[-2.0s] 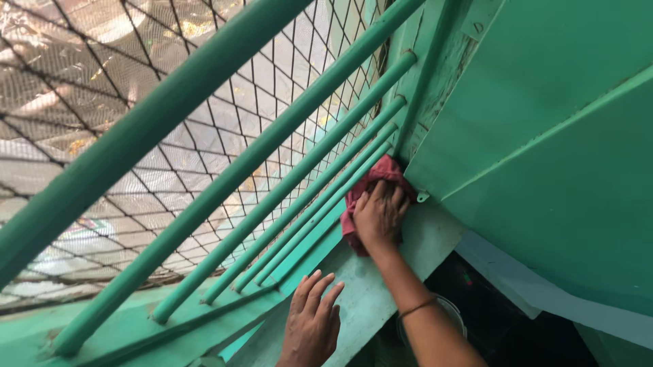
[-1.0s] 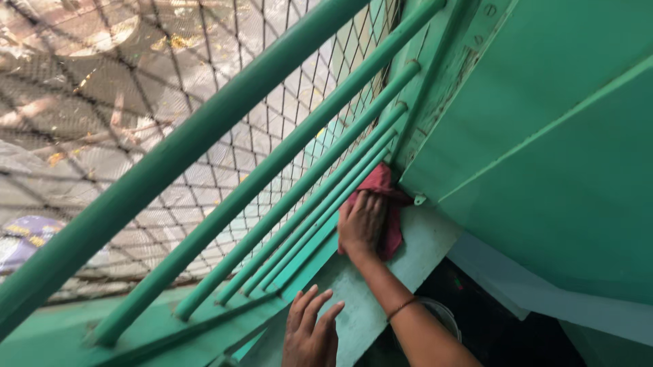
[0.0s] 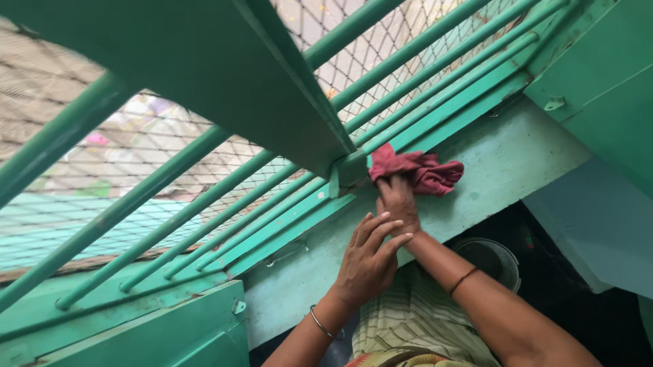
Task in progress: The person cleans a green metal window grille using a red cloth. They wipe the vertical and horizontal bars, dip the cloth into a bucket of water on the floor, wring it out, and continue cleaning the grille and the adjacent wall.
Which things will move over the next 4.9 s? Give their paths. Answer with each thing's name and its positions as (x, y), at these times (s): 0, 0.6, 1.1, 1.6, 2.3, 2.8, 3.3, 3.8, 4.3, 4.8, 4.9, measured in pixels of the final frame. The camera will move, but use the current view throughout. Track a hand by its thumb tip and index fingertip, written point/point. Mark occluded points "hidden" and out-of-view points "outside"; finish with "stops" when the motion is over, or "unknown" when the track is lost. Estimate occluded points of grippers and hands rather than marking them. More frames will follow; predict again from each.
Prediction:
red cloth: (411, 171) (387, 178) (392, 164) (380, 144) hidden (424, 23) (438, 212) (491, 314) (525, 336) (492, 307) (484, 292)
left hand: (390, 253)/(409, 234) (371, 273)/(391, 254) (363, 278)/(383, 264) (364, 261)/(383, 248) (379, 181)/(298, 106) (317, 174)/(245, 109) (323, 258)/(292, 215) (442, 296)/(437, 274) (519, 325)/(527, 305) (469, 285)/(456, 269) (462, 282)/(453, 269)
right hand: (381, 195)/(379, 177) (381, 171)/(373, 161) (389, 158)/(380, 135) (373, 82)/(360, 52) unknown

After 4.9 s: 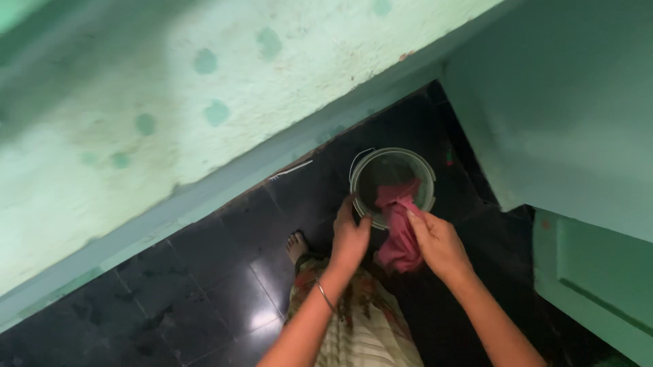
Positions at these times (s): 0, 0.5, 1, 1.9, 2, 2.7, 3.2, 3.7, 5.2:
red cloth: (399, 226) (390, 165) (386, 178) (381, 165) (383, 162) (371, 165) (378, 200) (368, 178) (363, 164)
left hand: (367, 214)/(355, 194) (359, 215)/(361, 208) (355, 213)/(357, 204) (357, 204)/(362, 196) (357, 204)/(362, 195) (358, 192)/(361, 182) (369, 173)/(359, 176) (352, 167)/(368, 169) (354, 171)/(363, 173)
right hand: (411, 212)/(402, 218) (373, 171)/(374, 167) (400, 175)/(402, 168) (386, 163)/(391, 149) (384, 153)/(389, 143) (376, 153)/(377, 151) (388, 215)/(393, 204) (378, 171)/(375, 164) (370, 159)/(368, 157)

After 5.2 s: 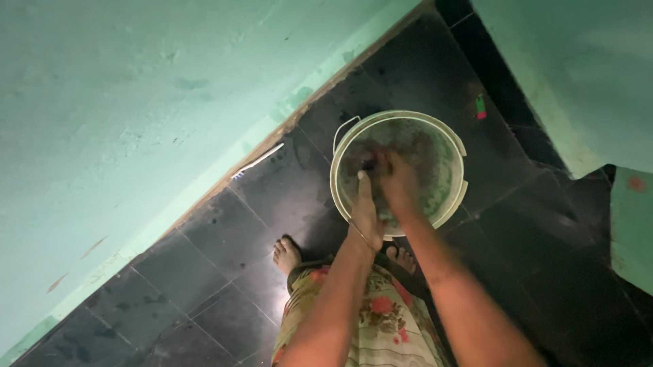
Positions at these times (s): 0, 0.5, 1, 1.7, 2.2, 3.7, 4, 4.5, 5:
red cloth: (373, 165) (404, 205) (405, 205) (410, 211) (407, 193) (450, 312) (425, 233) (425, 228) (502, 311)
left hand: (362, 176)/(374, 176) (382, 176)/(389, 177) (393, 173)/(387, 183) (421, 209)/(428, 214) (410, 213)/(403, 212) (478, 325)/(477, 305) (446, 252)/(423, 218) (437, 240)/(419, 224) (505, 346)/(472, 275)
right hand: (383, 157)/(379, 154) (427, 214)/(425, 197) (410, 176)/(390, 168) (410, 168)/(400, 164) (402, 151)/(398, 163) (438, 255)/(457, 279) (416, 193)/(422, 218) (433, 192)/(428, 203) (521, 293)/(500, 256)

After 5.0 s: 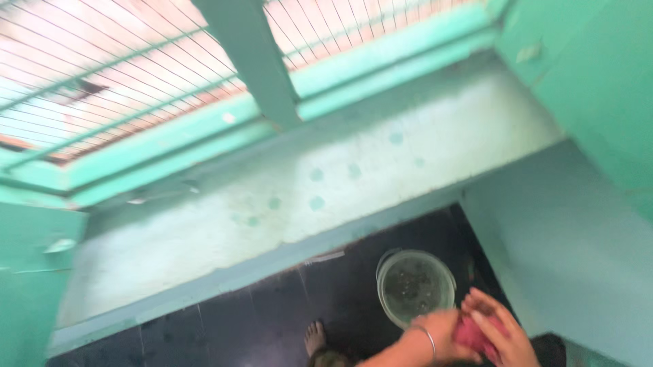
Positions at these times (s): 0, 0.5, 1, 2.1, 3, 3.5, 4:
red cloth: (474, 334) (390, 340) (93, 182) (240, 97) (311, 101) (317, 131) (282, 124)
left hand: (475, 356)/(463, 319) (365, 339)/(381, 328) outside (162, 90)/(169, 77) (242, 104)/(248, 95) (243, 116)/(252, 117) (226, 103)/(239, 102)
right hand: (482, 320)/(475, 301) (424, 344)/(415, 335) (256, 195)/(272, 157) (251, 99)/(287, 68) (275, 122)/(315, 117) (282, 143)/(277, 155) (290, 123)/(331, 109)

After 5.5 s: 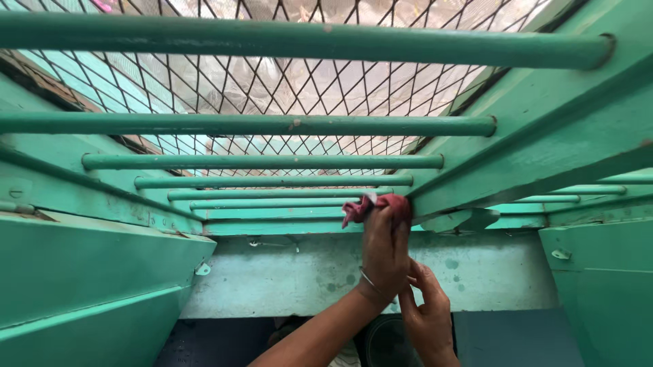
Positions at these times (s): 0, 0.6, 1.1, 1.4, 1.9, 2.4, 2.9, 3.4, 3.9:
red cloth: (380, 209) (394, 215) (426, 193) (462, 176) (520, 165) outside hidden hidden hidden
left hand: (397, 230)/(394, 217) (424, 247)/(422, 216) (467, 228)/(473, 189) (506, 223)/(510, 184) (592, 218)/(647, 152) outside unknown
right hand: (401, 284)/(406, 258) (466, 282)/(467, 269) (532, 276)/(531, 260) (560, 280)/(560, 265) (640, 262)/(642, 244) (619, 231)/(604, 213) outside outside unknown

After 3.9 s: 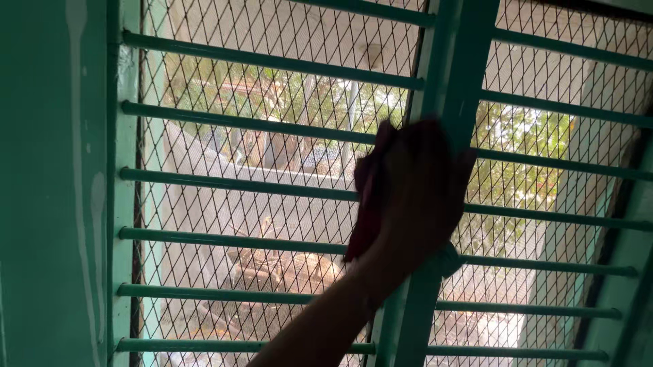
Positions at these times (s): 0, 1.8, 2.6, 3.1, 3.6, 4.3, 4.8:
red cloth: (386, 173) hidden outside (397, 319) outside outside outside
right hand: (436, 334)/(442, 298) (439, 343)/(429, 295) outside (365, 356)/(395, 322) outside outside outside

